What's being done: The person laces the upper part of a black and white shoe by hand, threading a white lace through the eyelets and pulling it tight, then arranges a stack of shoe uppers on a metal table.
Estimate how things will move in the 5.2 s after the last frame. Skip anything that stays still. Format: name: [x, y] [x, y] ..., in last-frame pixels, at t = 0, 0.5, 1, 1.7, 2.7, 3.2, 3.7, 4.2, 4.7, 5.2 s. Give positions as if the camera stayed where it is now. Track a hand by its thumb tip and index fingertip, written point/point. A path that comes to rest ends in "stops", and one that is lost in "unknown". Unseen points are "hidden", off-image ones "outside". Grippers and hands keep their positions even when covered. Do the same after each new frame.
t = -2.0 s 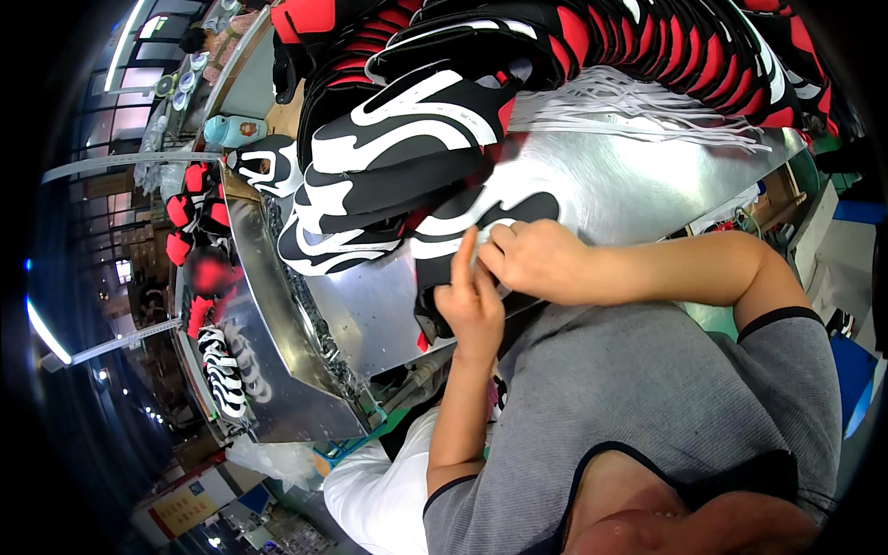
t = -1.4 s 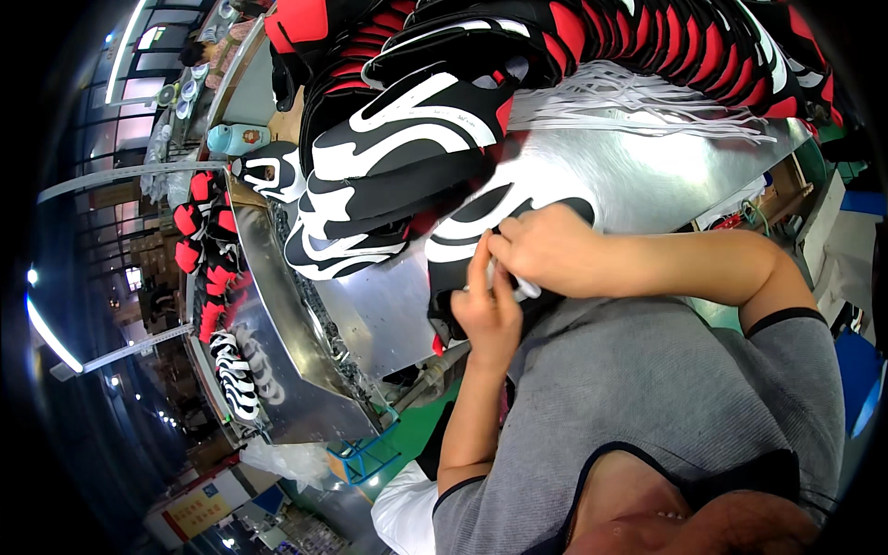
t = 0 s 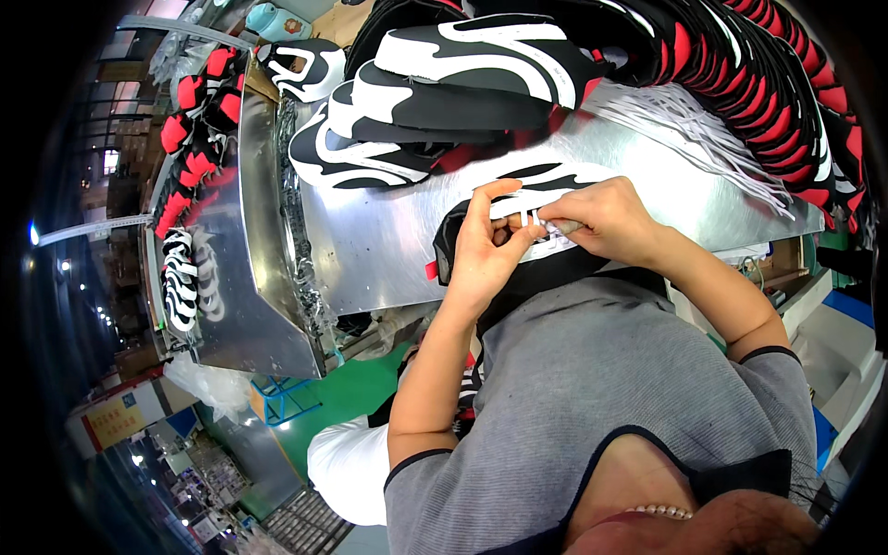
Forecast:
black and white shoe upper: [524, 222] [527, 212] [537, 197] [531, 199] [554, 197] [565, 200] [554, 220] [702, 116] hidden hidden
white shoelace: [537, 226] [539, 217] [548, 194] [545, 197] [561, 192] [590, 189] [570, 198] [696, 161] hidden hidden
wooden-handled awl: [562, 226] [565, 230] [627, 227] [578, 202] hidden hidden hidden hidden [597, 161] [597, 161]
left hand: [535, 230]/[519, 189] [515, 202]/[508, 186] [520, 233]/[505, 199] [548, 232]/[530, 218] [582, 238]/[581, 220] [589, 255]/[564, 236] [516, 238]/[509, 215] [626, 1]/outside [685, 227]/[706, 210] [683, 203]/[689, 202]
right hand: [563, 225]/[547, 217] [547, 241]/[544, 236] [596, 233]/[591, 234] [550, 208]/[553, 194] [636, 203]/[639, 205] [619, 137]/[614, 122] [607, 159]/[600, 160] [756, 122]/[702, 108] unknown

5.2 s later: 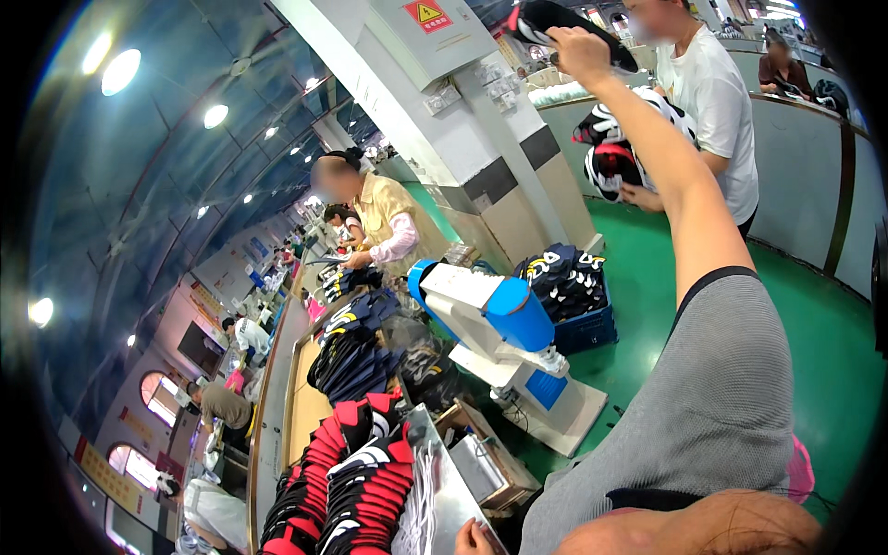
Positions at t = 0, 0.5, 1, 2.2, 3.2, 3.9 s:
black and white shoe upper: [569, 28] [606, 153] hidden hidden hidden hidden
long stack of black and red shoe uppers: [319, 451] [319, 451] [319, 451] [319, 451] [319, 451] [274, 455]
left hand: [469, 518]/[467, 514] [469, 539]/[468, 534] [474, 538]/[467, 532] outside [301, 530]/[294, 527] [306, 527]/[299, 525]
right hand: [554, 42]/[548, 34] [614, 97]/[618, 90] unknown

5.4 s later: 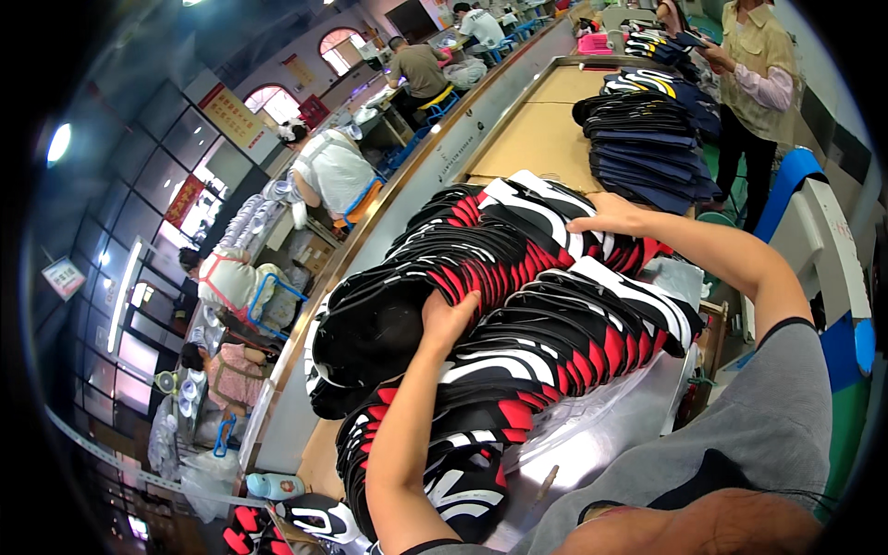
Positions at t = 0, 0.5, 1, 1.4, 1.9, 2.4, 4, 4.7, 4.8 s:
long stack of black and red shoe uppers: [479, 257] [362, 212] [361, 242] [360, 238] [359, 248] stops
long stack of black, white and red shoe uppers: [527, 354] [527, 354] [527, 354] [527, 354] [527, 354] [527, 354] [484, 391] [496, 357] [489, 356]
left hand: [474, 292]/[458, 276] [358, 259]/[344, 249] [363, 281]/[350, 279] [355, 278]/[348, 277] [332, 329]/[316, 319] outside/[374, 547] outside [453, 460]/[430, 449] [460, 439]/[446, 428]
right hand: [572, 227]/[583, 211] [438, 139]/[437, 105] [410, 192]/[414, 163] [410, 172]/[428, 160] [440, 151]/[449, 143] [605, 216]/[602, 204] [598, 282]/[589, 251] [583, 290]/[579, 250] [577, 296]/[569, 254]

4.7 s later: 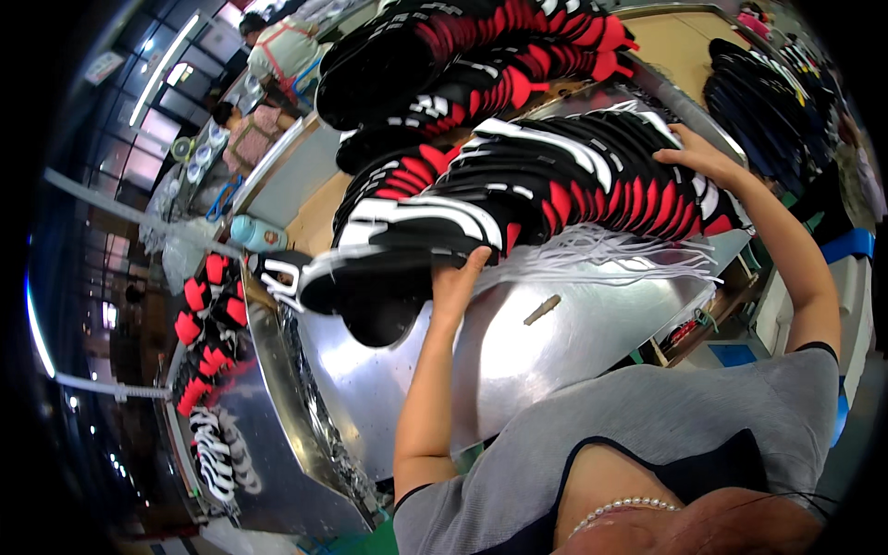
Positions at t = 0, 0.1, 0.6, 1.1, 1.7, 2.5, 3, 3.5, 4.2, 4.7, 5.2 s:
long stack of black, white and red shoe uppers: [541, 180] [536, 175] [554, 38] [555, 98] [552, 85] [578, 116] [563, 102] [536, 99] stops
short stack of black and red shoe uppers: [388, 180] [388, 180] [388, 180] [388, 180] [388, 180] [388, 180] [388, 180] [388, 180] [395, 218] [375, 276] [391, 272]
pile of white shoelaces: [597, 259] [597, 259] [597, 259] [597, 259] [575, 220] [581, 237] [581, 237] [581, 237] [581, 237] [570, 247] [566, 238]
left hand: [467, 238]/[445, 224] [484, 220]/[472, 210] [509, 58]/[521, 53] [538, 91]/[537, 83] [547, 75]/[548, 73] [507, 189]/[481, 160] [535, 111]/[531, 102] [534, 150]/[530, 149] [379, 207]/[366, 156] [337, 287]/[331, 240] [356, 260]/[364, 218]
right hand: [659, 156]/[668, 131] [653, 156]/[659, 126] [691, 31]/outside [647, 84]/[644, 56] [518, 171]/[527, 159] [607, 167]/[604, 148] [649, 102]/[657, 70] [648, 108]/[649, 67] [486, 194]/[456, 175] [470, 205]/[470, 180] [474, 237]/[466, 222]

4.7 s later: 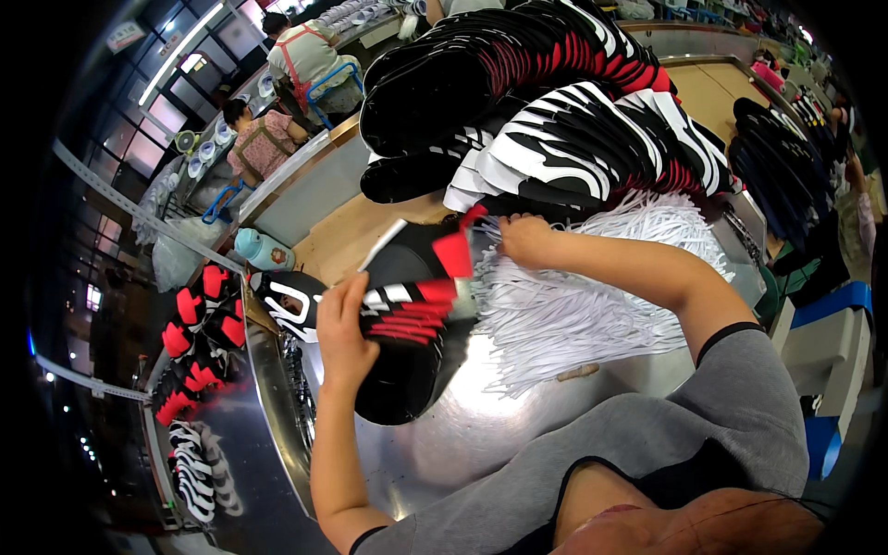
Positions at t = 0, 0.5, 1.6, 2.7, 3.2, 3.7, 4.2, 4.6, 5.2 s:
wooden-handled awl: [577, 372] [577, 372] hidden [636, 323] [564, 420] [647, 372] [701, 330] hidden hidden
short stack of black and red shoe uppers: [409, 319] [418, 311] [441, 252] [428, 269] stops
pile of white shoelaces: [597, 298] [598, 291] [598, 291] [598, 291] [598, 291] [615, 283] [616, 266] [587, 254] [585, 270]
black and white shoe upper: [289, 304] [289, 304] [289, 304] [311, 325] [398, 473] [441, 430] stops
left hand: [365, 326]/[366, 274] [385, 298]/[401, 252] [456, 280]/[456, 233] [303, 343]/[303, 330] [412, 496]/[395, 498] [567, 418]/[555, 379] [545, 334]/[548, 302] [531, 329]/[533, 297] [452, 434]/[454, 421]
right hand: [504, 248]/[505, 221] [511, 284]/[501, 265] [570, 387]/[562, 376] [628, 335]/[625, 318] [571, 419]/[562, 407] [622, 355]/[623, 349] [694, 316]/[697, 306] [680, 251]/[681, 237] [613, 251]/[614, 243]

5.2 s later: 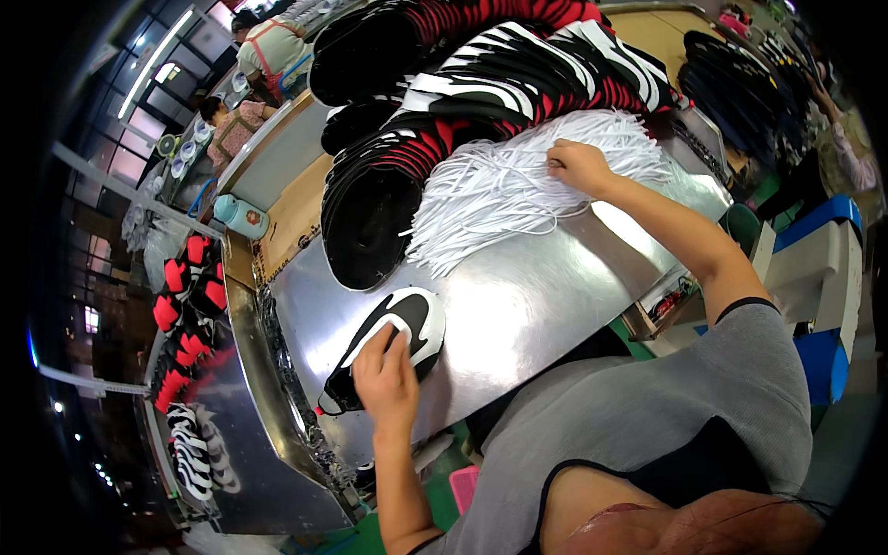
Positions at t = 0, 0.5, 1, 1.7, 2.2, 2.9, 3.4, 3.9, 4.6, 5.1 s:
wooden-handled awl: hidden hidden [472, 305] [490, 313] [483, 330] hidden hidden hidden hidden [531, 301]
black and white shoe upper: [388, 347] [392, 353] [425, 367] [435, 337] [436, 353] [433, 360] [450, 360] [423, 344] [384, 313] [453, 321]
white shoelace: hidden [743, 110] [494, 357] [499, 352] [493, 361] [490, 364] [490, 366] [491, 368] [463, 328] [508, 302]
left hand: [399, 351]/[398, 334] [397, 381]/[376, 374] [428, 379]/[416, 368] [442, 328]/[462, 318] [452, 336]/[455, 328] [451, 343]/[458, 330] [465, 339]/[456, 326] [445, 339]/[444, 329] [406, 338]/[391, 325] [479, 339]/[470, 329]

